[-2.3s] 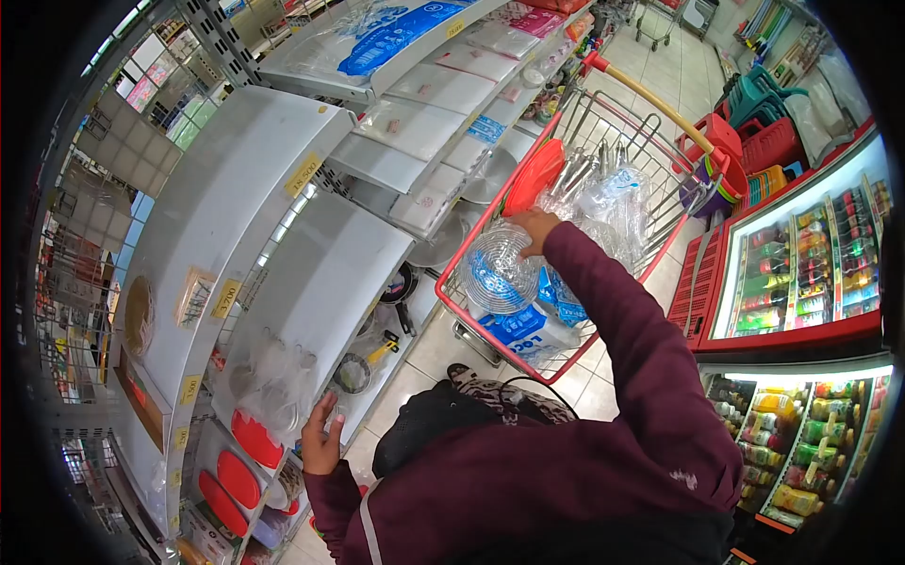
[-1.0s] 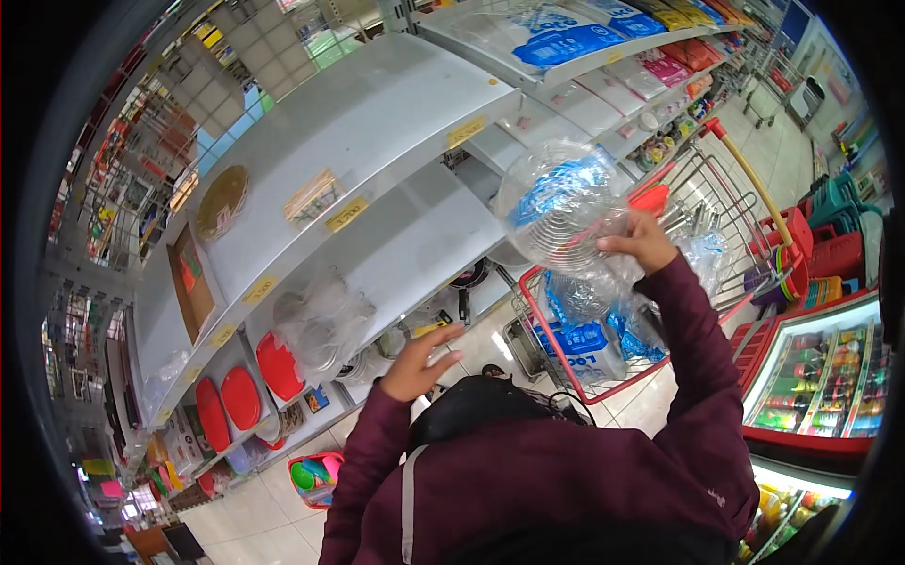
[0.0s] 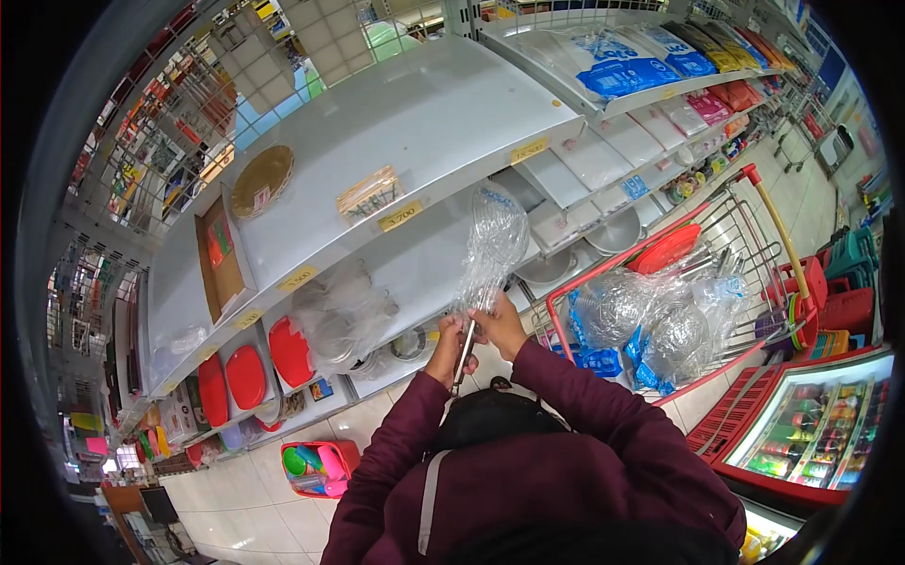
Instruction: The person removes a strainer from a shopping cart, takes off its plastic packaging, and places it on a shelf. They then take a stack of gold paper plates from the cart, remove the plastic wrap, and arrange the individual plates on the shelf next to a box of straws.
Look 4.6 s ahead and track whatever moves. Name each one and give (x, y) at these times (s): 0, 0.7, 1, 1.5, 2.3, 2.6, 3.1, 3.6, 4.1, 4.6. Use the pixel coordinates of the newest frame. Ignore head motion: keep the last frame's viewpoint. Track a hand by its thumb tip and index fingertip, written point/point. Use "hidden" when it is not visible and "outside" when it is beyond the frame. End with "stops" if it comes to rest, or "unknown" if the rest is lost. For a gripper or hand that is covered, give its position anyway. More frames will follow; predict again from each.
plastic-wrapped wire strainer with blue label: (492, 247) (462, 253) (481, 260) hidden hidden hidden (441, 274) stops
plastic-wrapped wire strainer with blue label: hidden hidden hidden hidden hidden hidden hidden (668, 347) (672, 342) (685, 317)
left hand: (455, 316)/(469, 325) (449, 312)/(449, 303) (460, 328)/(458, 313) (403, 301)/(394, 286) (445, 300)/(425, 279) (443, 300)/(426, 271) (439, 322)/(416, 280) (452, 326)/(433, 283) (457, 323)/(440, 277) (499, 302)/(487, 264)
right hand: (471, 310)/(475, 295) (446, 303)/(444, 301) (476, 297)/(475, 292) (485, 255)/(481, 247) (534, 234)/(531, 230) (529, 241)/(526, 241) (663, 271)/(663, 262) (668, 284)/(664, 283) (674, 286)/(670, 284) (703, 272)/(692, 264)

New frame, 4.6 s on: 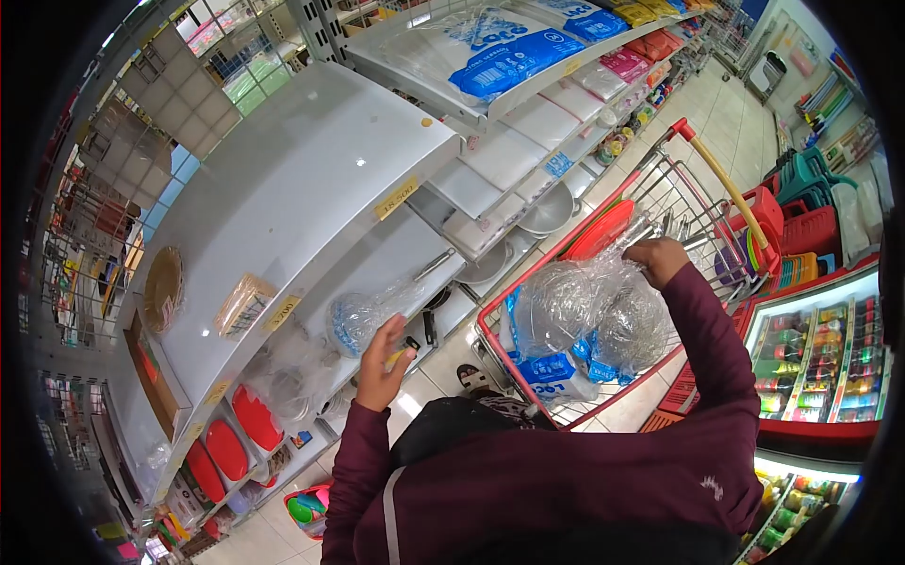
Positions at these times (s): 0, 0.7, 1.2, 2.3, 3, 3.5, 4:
plastic-wrapped wire strainer with blue label: (629, 316) (360, 351) (370, 342) hidden hidden hidden hidden
left hand: (417, 354)/(396, 316) (302, 391)/(307, 371) (337, 379)/(329, 372) (365, 347)/(353, 342) (384, 334)/(368, 333) (349, 318)/(339, 308) (358, 321)/(332, 293)
right hand: (642, 262)/(628, 256) (505, 280)/(487, 261) (435, 278)/(439, 274) (426, 269)/(425, 261) (410, 274)/(409, 263) (380, 276)/(379, 269) (404, 290)/(396, 264)

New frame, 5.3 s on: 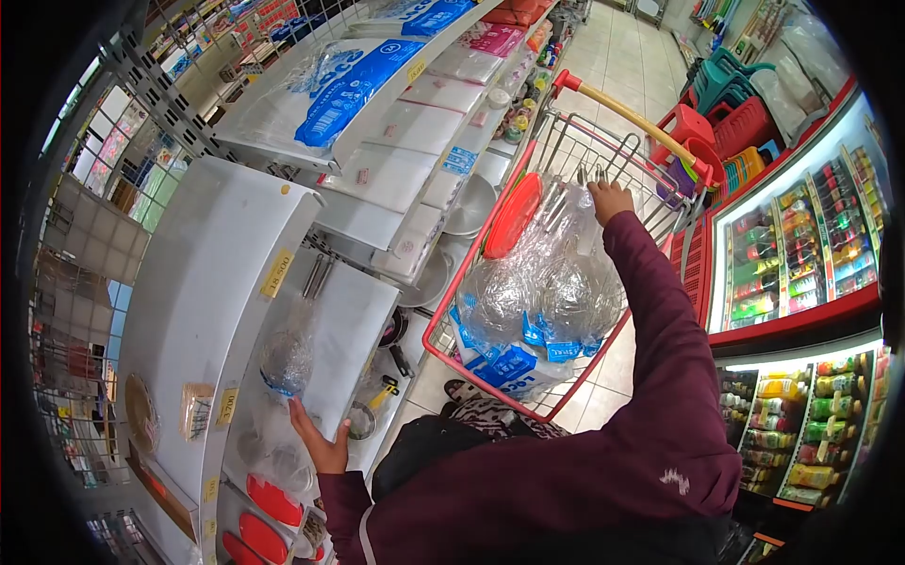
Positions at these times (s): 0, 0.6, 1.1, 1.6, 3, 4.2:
plastic-wrapped wire strainer with blue label: (577, 292) (577, 292) (577, 292) (577, 292) (574, 293) (332, 404)
right hand: (602, 205)/(591, 189) (562, 286)/(554, 274) (551, 288)/(549, 269) (575, 220)/(570, 219) (612, 293)/(607, 285) (443, 272)/(439, 260)

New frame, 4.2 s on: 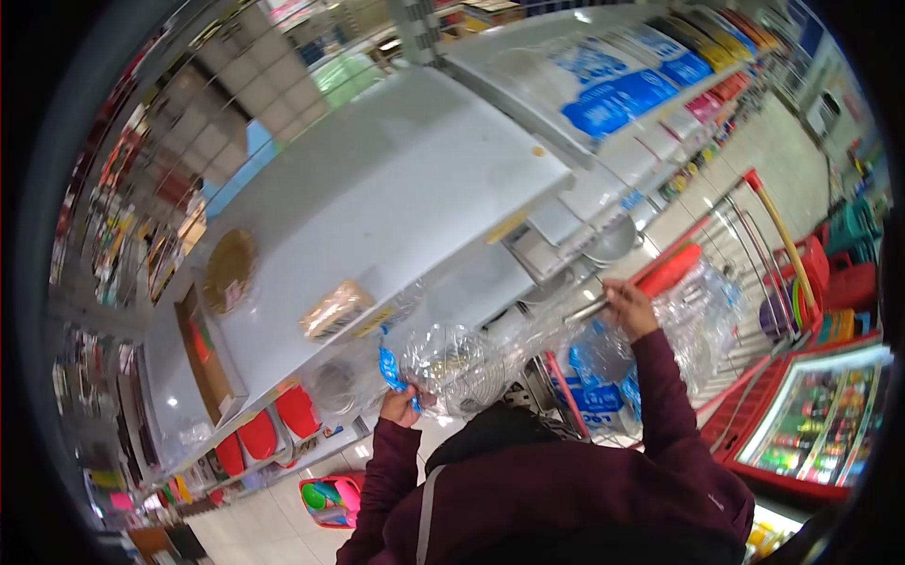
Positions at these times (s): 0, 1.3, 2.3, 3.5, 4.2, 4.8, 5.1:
plastic-wrapped wire strainer with blue label: (461, 363) hidden (463, 281) stops
plastic-wrapped wire strainer with blue label: hidden hidden (687, 372) (687, 366) (546, 370) (431, 339) hidden
left hand: (407, 392)/(413, 372) (345, 331)/(327, 327) (432, 346)/(408, 324) (615, 394)/(618, 355) (460, 375)/(471, 364) (403, 355)/(395, 356) unknown
right hand: (605, 294)/(603, 281) (471, 261)/(468, 255) (679, 341)/(689, 346) (675, 301)/(675, 322) (674, 317)/(670, 302) (501, 275)/(505, 274) (506, 275)/(508, 275)

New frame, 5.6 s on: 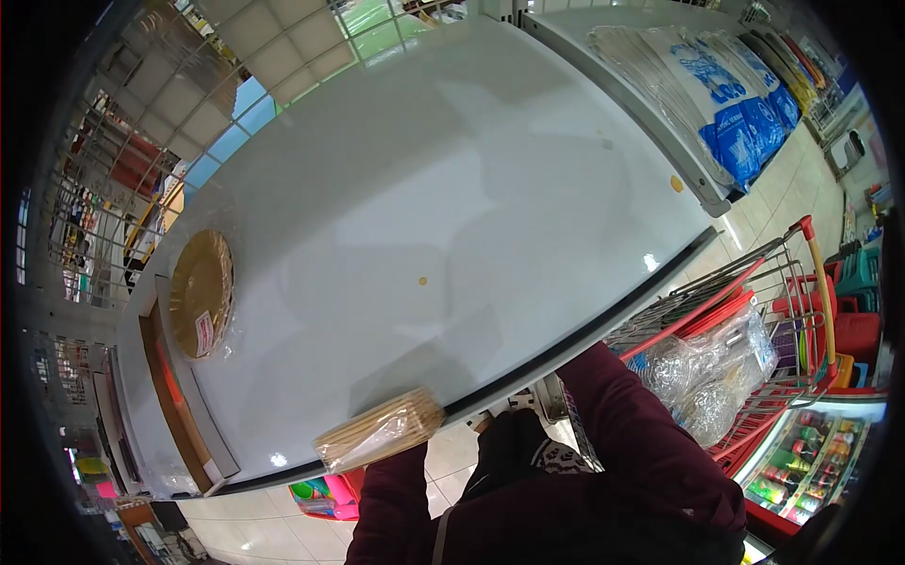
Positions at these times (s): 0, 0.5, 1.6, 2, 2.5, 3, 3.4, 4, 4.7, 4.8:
large plastic-wrapped wire strainer with blue label: hidden hidden (707, 414) (707, 414) (707, 414) (707, 414) (701, 414) (700, 410) (740, 444) (737, 449)
left hand: (452, 361)/(438, 353) (465, 358)/(444, 341) (522, 415)/(520, 369) (548, 426)/(551, 380) (565, 425)/(569, 378) (574, 432)/(585, 387) (576, 439)/(590, 395) unknown
right hand: (558, 303)/(561, 300) (550, 281)/(553, 279) (740, 383)/(747, 390) (756, 390)/(753, 394) (752, 388)/(749, 392) (764, 398)/(760, 393) (774, 371)/(774, 371) (767, 371)/(759, 372) (808, 389)/(808, 381) (812, 379)/(809, 376)

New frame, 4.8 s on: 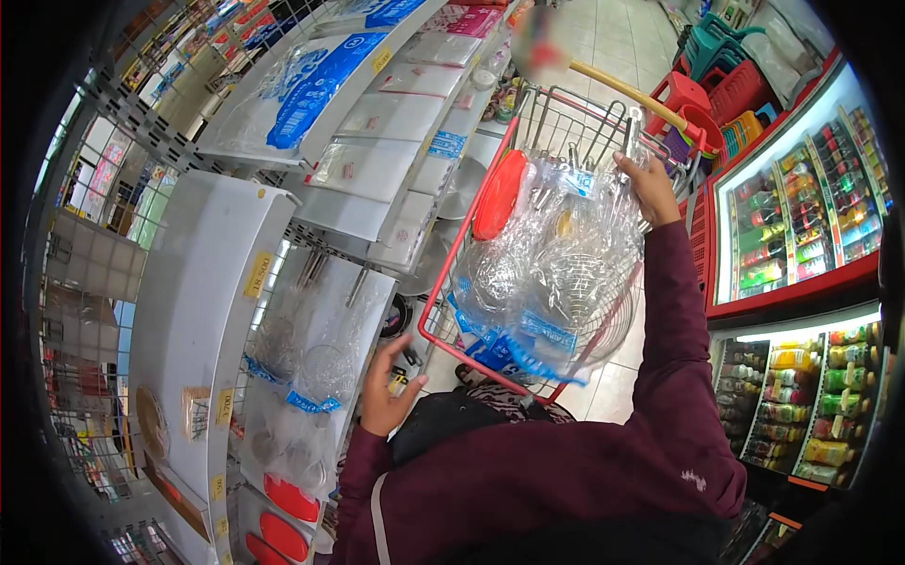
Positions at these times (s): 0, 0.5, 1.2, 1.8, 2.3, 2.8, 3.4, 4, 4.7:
large plastic-wrapped wire strainer with blue label: (581, 287) (360, 332) (343, 397) hidden hidden hidden (327, 361) stops
large plastic-wrapped spiral wire strainer: hidden hidden hidden hidden hidden hidden (549, 265) (565, 285) (479, 298)
left hand: (427, 380)/(403, 334) (321, 385)/(320, 369) (326, 446)/(321, 438) (327, 408)/(321, 406) (344, 390)/(332, 387) (354, 384)/(333, 384) (351, 400)/(308, 393) (373, 379)/(347, 358) (449, 334)/(450, 316)
right hand: (615, 159)/(614, 159) (446, 240)/(448, 212) (358, 330)/(352, 314) (359, 314)/(357, 300) (356, 319)/(351, 304) (341, 330)/(338, 325) (495, 276)/(482, 264) (556, 268)/(557, 266) (464, 249)/(474, 254)

